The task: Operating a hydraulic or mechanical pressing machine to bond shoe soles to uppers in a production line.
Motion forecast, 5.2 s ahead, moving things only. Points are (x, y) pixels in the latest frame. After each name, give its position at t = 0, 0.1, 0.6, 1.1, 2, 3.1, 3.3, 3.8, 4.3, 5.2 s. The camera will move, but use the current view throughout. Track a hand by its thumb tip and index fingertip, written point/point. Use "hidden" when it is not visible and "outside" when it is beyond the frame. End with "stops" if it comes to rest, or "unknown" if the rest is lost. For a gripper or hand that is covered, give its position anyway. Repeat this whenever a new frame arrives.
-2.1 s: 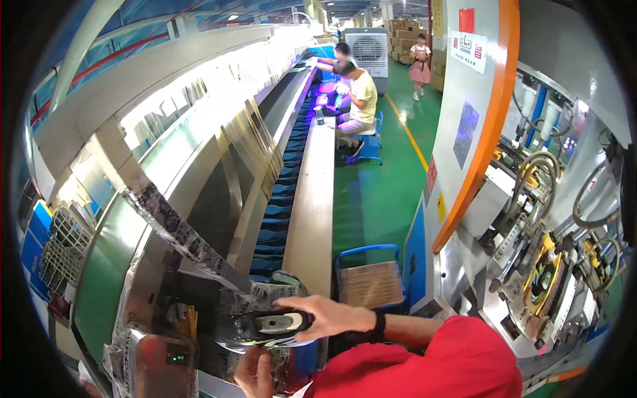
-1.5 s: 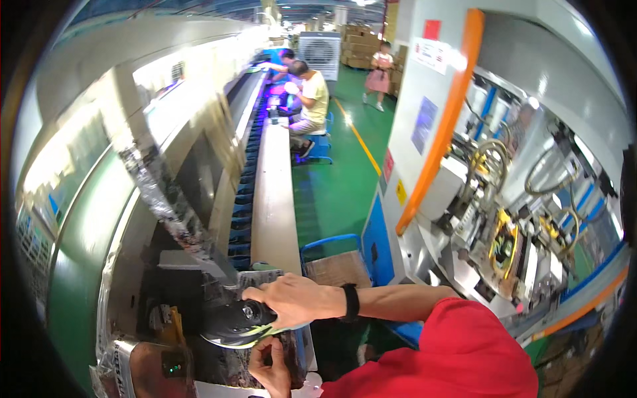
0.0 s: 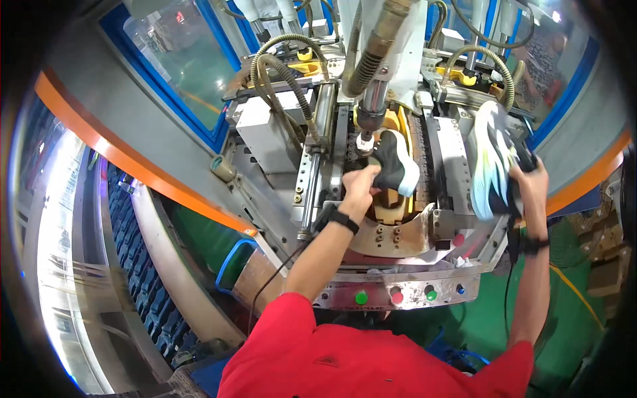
black sneaker with green-blue sole: (498, 159) (454, 145) (384, 176) (392, 162) (392, 162) hidden hidden hidden hidden hidden
black sneaker with green-blue sole: (395, 164) (392, 190) (261, 301) (278, 320) (312, 355) outside outside outside stops
left hand: (376, 168)/(375, 172) (368, 204)/(368, 204) (252, 340)/(253, 326) (268, 354)/(269, 346) (311, 379)/(309, 369) outside outside outside outside unknown
right hand: (512, 171)/(520, 158) (472, 136)/(483, 132) (380, 151)/(392, 139) (340, 287)/(337, 279) (349, 288)/(344, 282) (171, 343)/(174, 335) (172, 340)/(181, 333) (177, 354)/(184, 348) (183, 370)/(189, 365) (188, 382)/(188, 377)

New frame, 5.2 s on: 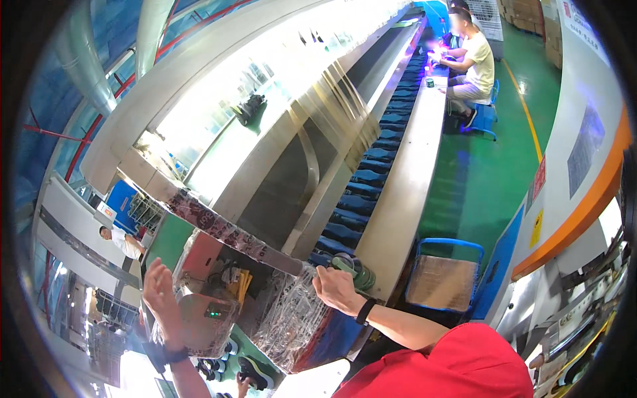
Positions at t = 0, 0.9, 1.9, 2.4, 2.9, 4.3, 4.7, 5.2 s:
black sneaker with green-blue sole: (250, 108) (250, 108) (206, 158) (157, 261) (295, 318) outside hidden hidden
left hand: (164, 273)/(164, 267) (195, 173)/(190, 173) (200, 174)/(180, 167) (116, 296)/(116, 288) (253, 319)/(245, 308) outside unknown
right hand: (316, 278)/(323, 277) (328, 276)/(327, 269) (319, 288)/(319, 279) (300, 291)/(298, 260) (308, 344)/(314, 310) unknown

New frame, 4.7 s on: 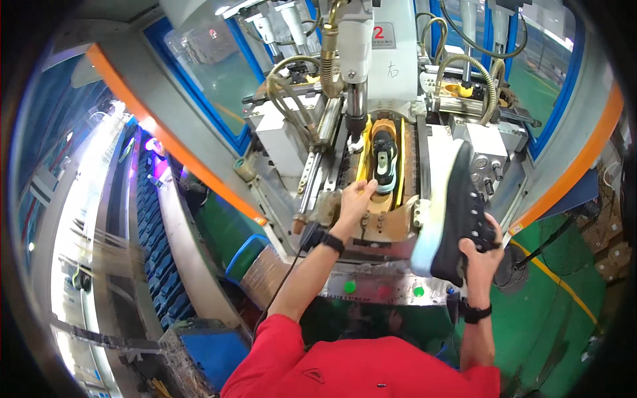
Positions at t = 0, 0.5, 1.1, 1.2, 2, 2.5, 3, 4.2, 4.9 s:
black sneaker with green-blue sole: (456, 214) (479, 168) (389, 176) (387, 176) (379, 162) hidden hidden hidden hidden
black sneaker with green-blue sole: (384, 159) (383, 163) (259, 252) (244, 272) (275, 318) (287, 376) outside outside outside
black sneaker with green-blue sole: (80, 280) (80, 280) (80, 280) (80, 280) (80, 280) (80, 280) (80, 280) (98, 379) (202, 339)
left hand: (372, 183)/(367, 184) (372, 168)/(370, 169) (243, 288)/(245, 282) (233, 304)/(235, 300) (266, 345)/(271, 345) (290, 390)/(292, 387) outside outside (188, 372)/(194, 349)
right hand: (462, 241)/(481, 215) (489, 172)/(501, 158) (382, 155)/(392, 145) (380, 159)/(392, 144) (332, 283)/(330, 278) (309, 263)/(307, 260) (100, 343)/(90, 337) unknown

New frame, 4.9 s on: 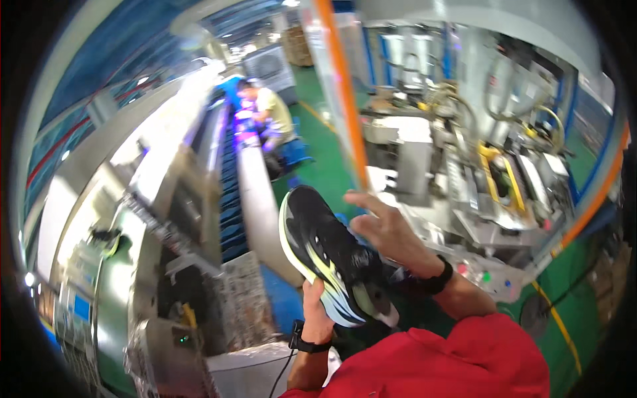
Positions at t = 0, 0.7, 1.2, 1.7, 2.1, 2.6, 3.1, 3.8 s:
black sneaker with green-blue sole: (328, 259) (533, 222) (540, 186) (477, 194) (478, 178) (478, 178) hidden hidden
black sneaker with green-blue sole: (501, 179) (501, 179) (483, 171) (433, 186) (409, 241) (390, 291) (303, 397) outside
black sneaker with green-blue sole: (108, 241) (108, 241) (108, 241) (108, 241) (108, 241) (108, 241) (108, 241) (94, 322)
left hand: (313, 283)/(325, 261) (482, 186)/(471, 187) (474, 182)/(472, 182) (407, 222)/(402, 219) (385, 274)/(383, 274) (384, 321)/(380, 320) outside outside
right hand: (350, 238)/(342, 210) (543, 230)/(550, 221) (549, 186)/(555, 181) (482, 174)/(487, 171) (456, 220)/(455, 211) (425, 261)/(422, 256) (317, 234)/(311, 230) (89, 336)/(85, 326)

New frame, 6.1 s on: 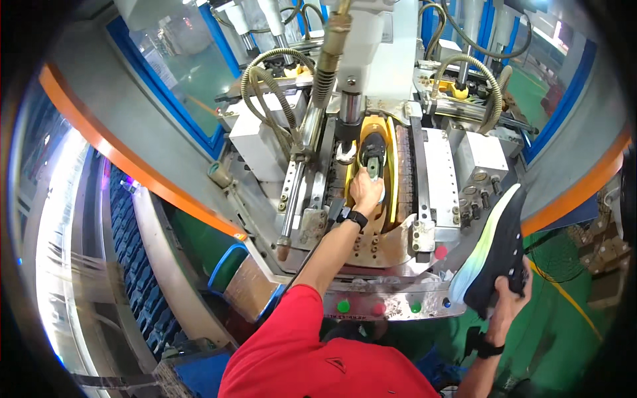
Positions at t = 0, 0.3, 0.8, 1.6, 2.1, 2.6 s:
black sneaker with green-blue sole: (493, 254) (452, 166) (379, 186) (373, 171) (373, 171) hidden
black sneaker with green-blue sole: (372, 159) (369, 192) (240, 282) (268, 355) (267, 368) outside
left hand: (378, 178)/(368, 172) (348, 207)/(351, 206) (232, 328)/(234, 316) (264, 389)/(266, 383) outside/(271, 392) outside
right hand: (503, 281)/(522, 256) (464, 162)/(469, 149) (375, 162)/(385, 151) (326, 305)/(325, 301) (325, 299)/(324, 292) (334, 284)/(328, 278)

